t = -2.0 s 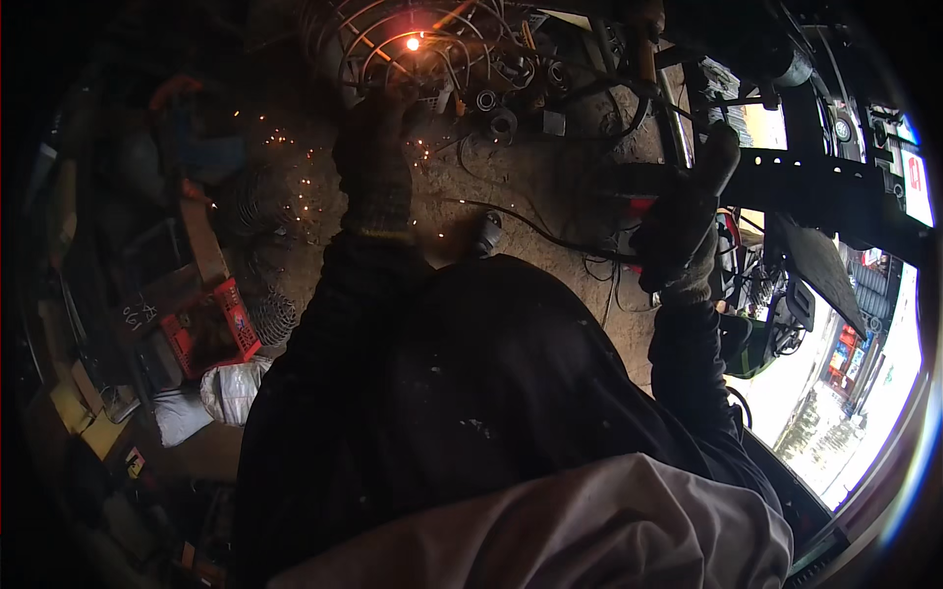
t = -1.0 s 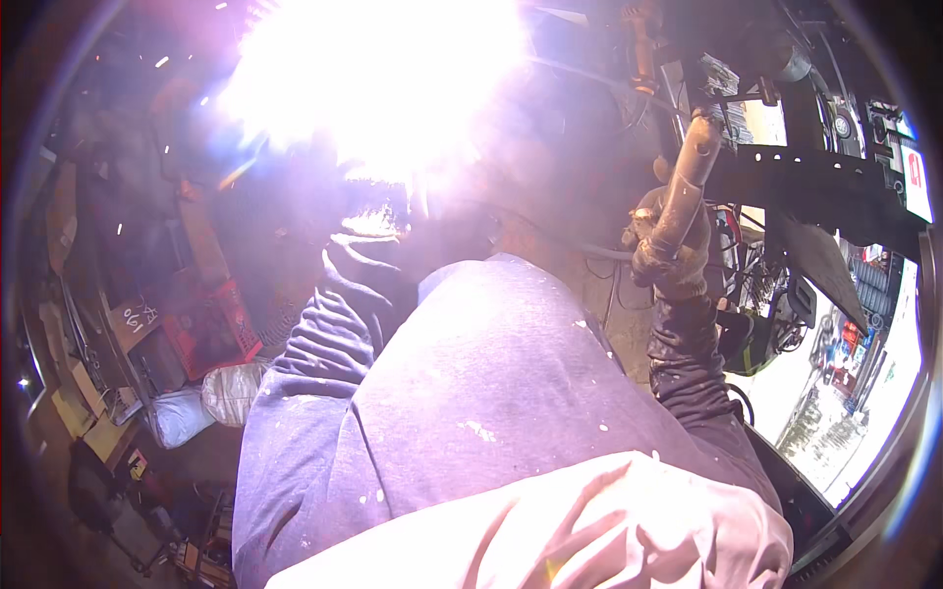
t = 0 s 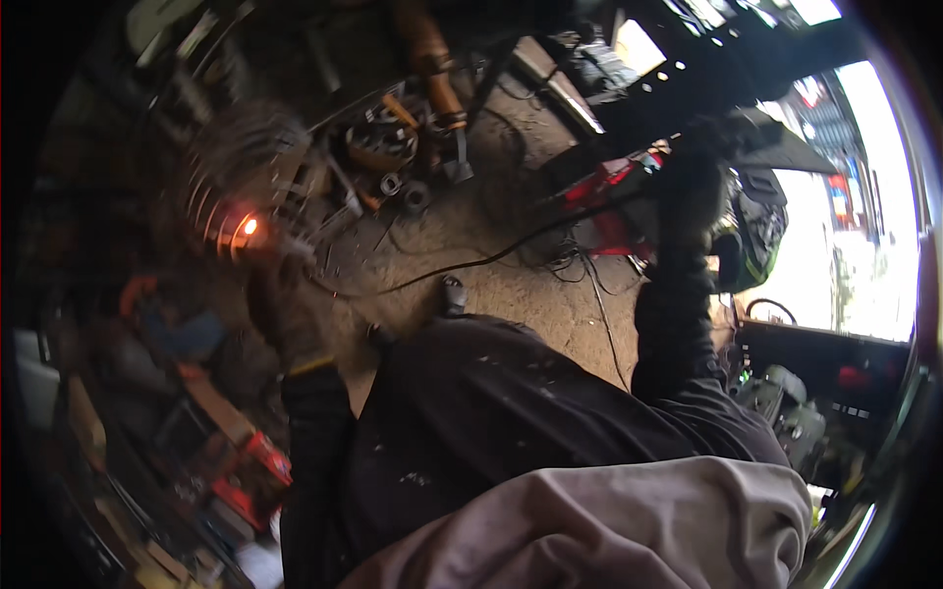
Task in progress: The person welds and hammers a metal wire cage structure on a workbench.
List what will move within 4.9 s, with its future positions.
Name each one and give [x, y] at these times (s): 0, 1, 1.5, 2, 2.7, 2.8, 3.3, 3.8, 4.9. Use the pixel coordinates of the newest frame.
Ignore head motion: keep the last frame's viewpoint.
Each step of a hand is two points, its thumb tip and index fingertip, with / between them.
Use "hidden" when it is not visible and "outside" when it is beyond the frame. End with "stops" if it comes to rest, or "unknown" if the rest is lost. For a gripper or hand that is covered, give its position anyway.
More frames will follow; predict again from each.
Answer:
domed metal wire cage: [250, 184] [251, 189] [253, 187] [256, 187] [253, 193] [255, 191] [254, 198] [260, 205] [269, 213]
welding electrode holder: [722, 143] [611, 40] [610, 57] [616, 22] [595, 32] [597, 29] [589, 38] stops
left hand: [264, 262]/[270, 246] [263, 275]/[269, 259] [267, 271]/[272, 258] [257, 281]/[266, 257] [268, 272]/[276, 258] [269, 271]/[276, 256] [267, 266]/[271, 247] stops
right hand: [680, 156]/[689, 147] [591, 14]/[619, 22] [592, 27]/[621, 33] [590, 27]/[621, 32] [571, 25]/[602, 28] [573, 26]/[604, 29] [484, 118]/[496, 101] [314, 228]/[307, 227] [311, 255]/[302, 236]

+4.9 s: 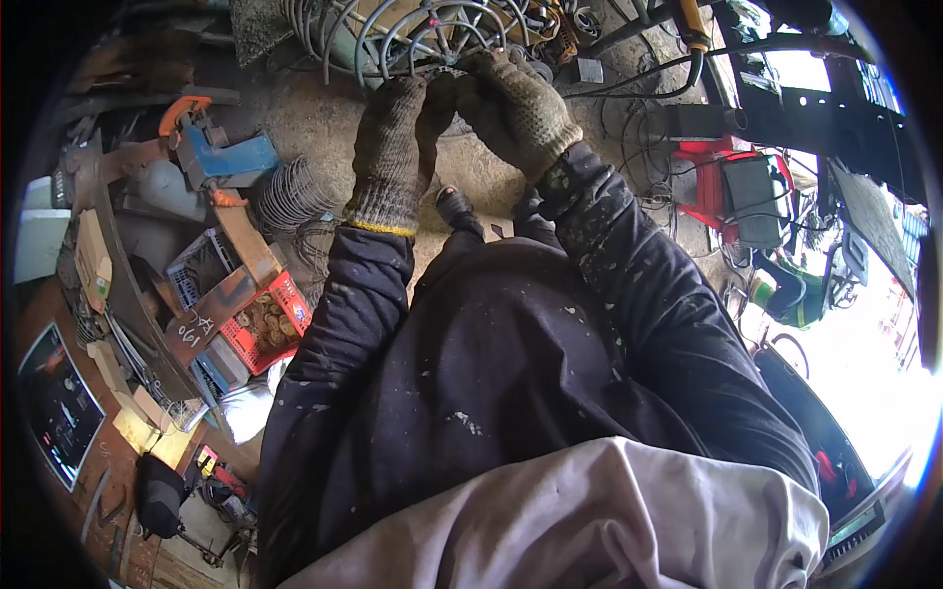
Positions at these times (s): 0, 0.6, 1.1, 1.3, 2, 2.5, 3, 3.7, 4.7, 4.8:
domed metal wire cage: [413, 29] outside outside outside outside outside outside outside [396, 4] [395, 6]
left hand: [404, 89]/[419, 72] [398, 113]/[417, 97] [365, 303]/[364, 305] [373, 270]/[367, 269] [414, 290]/[408, 289] [314, 149]/[308, 144] [318, 34]/[280, 6] [331, 15]/outside [350, 31]/[285, 0] [346, 34]/[285, 4]
right hand: [463, 94]/[458, 68] [499, 88]/[491, 73] [610, 260]/[606, 272] [608, 232]/[601, 252] [593, 216]/[596, 224] [543, 110]/[540, 97] [511, 65]/[549, 3] [561, 18]/[549, 4] [536, 9]/[498, 25] [538, 1]/[491, 24]

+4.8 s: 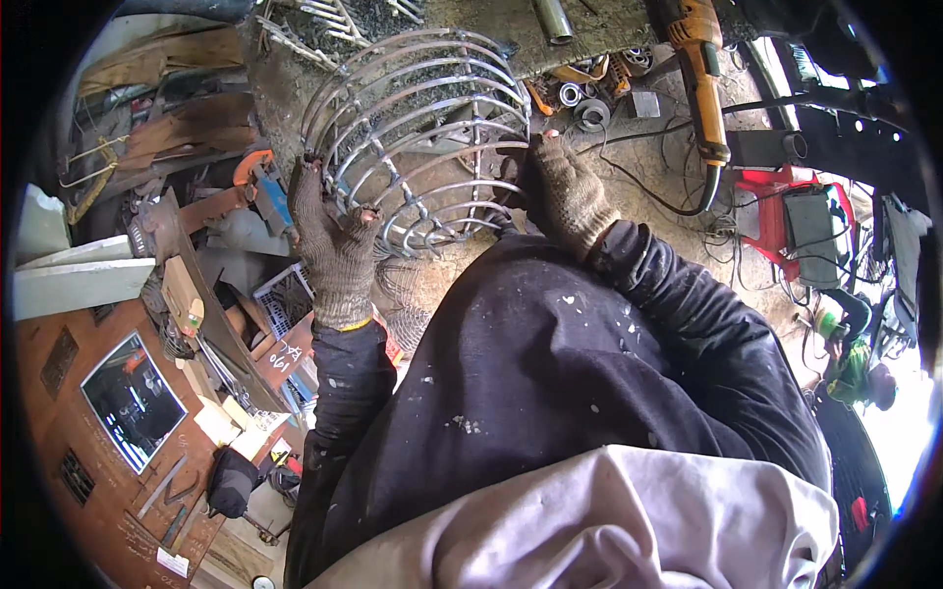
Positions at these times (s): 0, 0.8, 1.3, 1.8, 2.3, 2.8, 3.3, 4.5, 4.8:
domed metal wire cage: [417, 140] [419, 134] [418, 134] [419, 134] [419, 134] [420, 137] [434, 132] [423, 133] [419, 136]
left hand: [374, 211]/[315, 166] [367, 198]/[310, 161] [372, 199]/[314, 158] [373, 203]/[313, 160] [377, 201]/[313, 161] [332, 205]/[305, 181] [383, 235]/[368, 221] [370, 236]/[361, 232] [368, 241]/[361, 232]
right hand: [545, 132]/[508, 153] [505, 184]/[498, 163] [539, 134]/[508, 134] [541, 129]/[501, 130] [544, 127]/[492, 133] [559, 120]/[499, 131] [575, 119]/[525, 126] [535, 138]/[514, 150] [525, 162]/[530, 120]

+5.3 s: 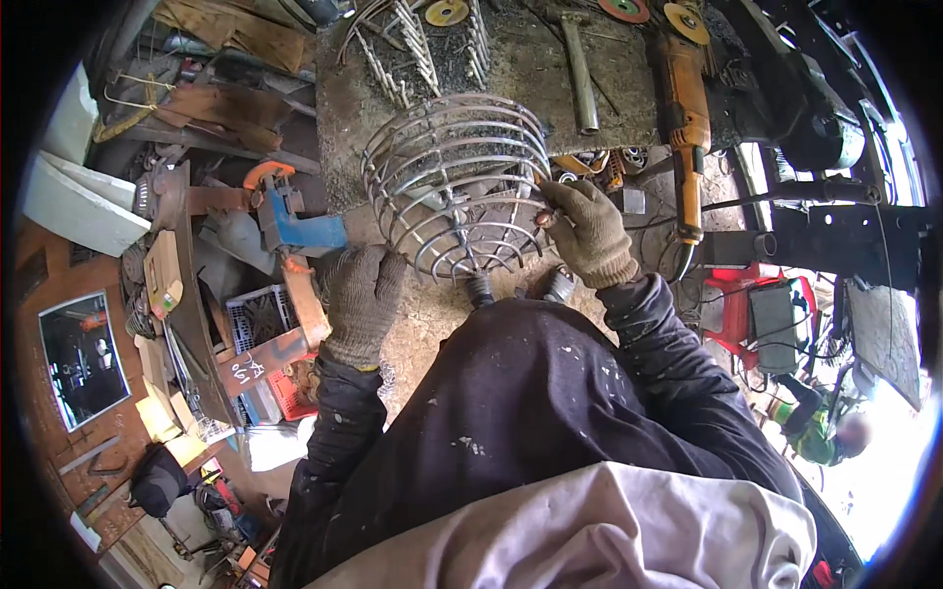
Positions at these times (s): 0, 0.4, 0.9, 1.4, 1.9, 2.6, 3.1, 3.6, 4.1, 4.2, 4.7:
domed metal wire cage: [457, 184] [457, 185] [453, 187] [450, 185] [462, 178] [462, 178] [462, 178] [462, 178] [462, 178] [460, 180] [438, 170]
thin straight metal rod: hidden hidden hidden hidden hidden hidden hidden [387, 132] [467, 257] [461, 279] hidden
left hand: [399, 261]/[388, 257] [396, 259]/[389, 255] [380, 264]/[369, 255] [377, 267]/[365, 257] [355, 269]/[345, 263] [354, 293]/[348, 284] [354, 274]/[352, 258] [449, 275]/[452, 248] [444, 383]/[426, 331] [439, 405]/[426, 359] [445, 353]/[434, 313]
right hand: [538, 219]/[545, 186] [537, 218]/[543, 185] [530, 229]/[562, 176] [544, 213]/[550, 173] [615, 84]/[616, 73] [641, 73]/[636, 67] [712, 131]/[705, 117] [473, 324]/[462, 274] [576, 217]/[557, 220] [559, 216]/[535, 221] [508, 204]/[500, 195]

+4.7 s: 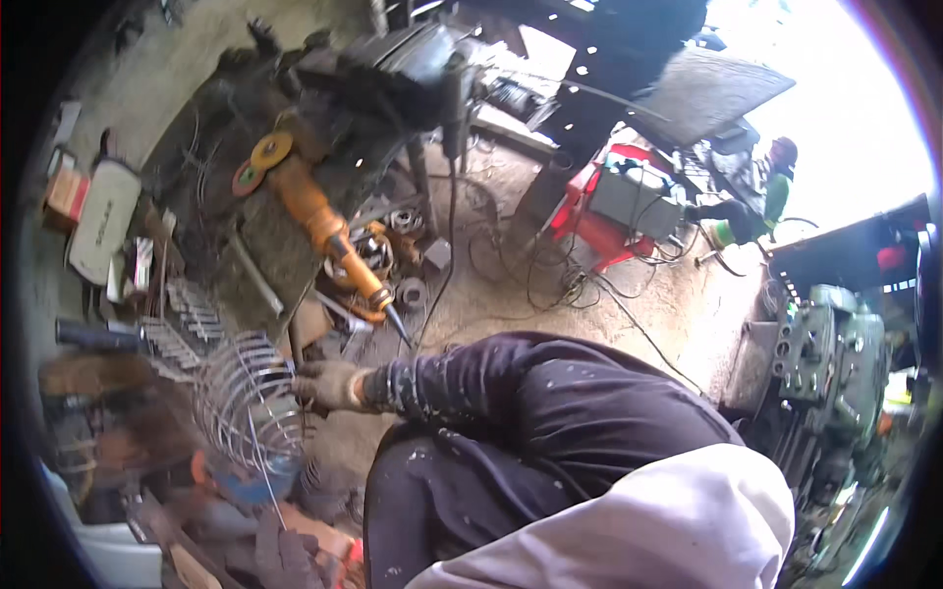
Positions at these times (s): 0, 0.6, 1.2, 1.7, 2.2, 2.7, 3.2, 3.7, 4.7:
left hand: [292, 515]/[280, 495] [285, 519]/[273, 495] [308, 522]/[282, 498] [304, 517]/[279, 494] [303, 518]/[280, 495] [311, 511]/[290, 491] [321, 508]/[303, 491] stops
right hand: [292, 386]/[294, 378] [298, 397]/[288, 380] [294, 389]/[276, 363] [290, 381]/[277, 370] [288, 378]/[282, 369] [301, 397]/[284, 369] [304, 397]/[293, 372] [297, 359]/[311, 402] [298, 363]/[306, 401]

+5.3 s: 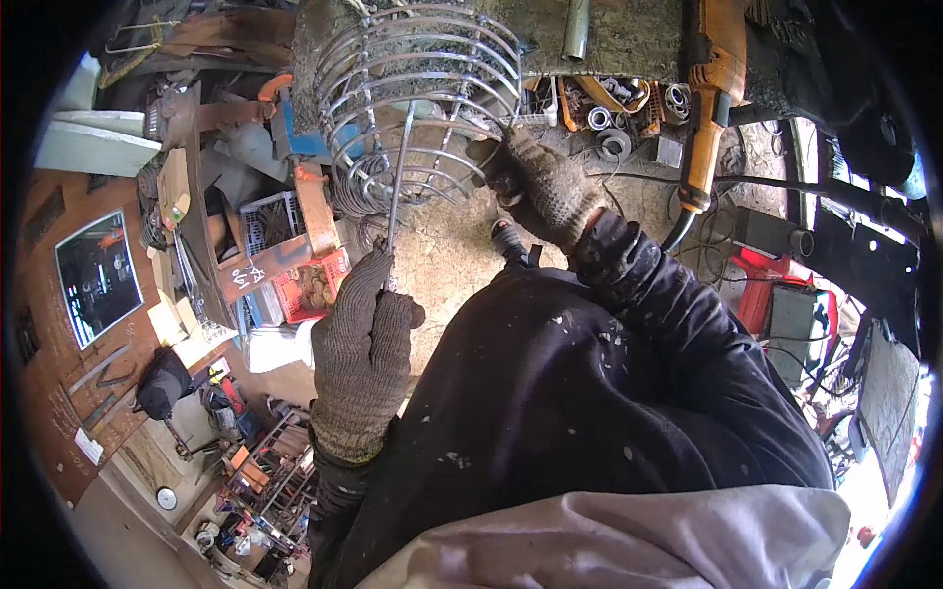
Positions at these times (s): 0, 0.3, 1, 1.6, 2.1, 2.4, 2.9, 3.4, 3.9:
welding electrode holder: [866, 202] [866, 202] [866, 202] [870, 198] [898, 302] hidden hidden [852, 195] [794, 130]
left hand: [395, 296]/[384, 255] [396, 296]/[388, 255] [388, 288]/[378, 237] [375, 288]/[373, 245] [398, 292]/[391, 251] [396, 287]/[388, 248] [401, 291]/[389, 249] [412, 286]/[404, 248] [402, 294]/[391, 253]
right hand: [517, 123]/[472, 152] [523, 131]/[484, 151] [888, 234]/[898, 255] [845, 169]/[851, 186] [902, 289]/[911, 283] unknown

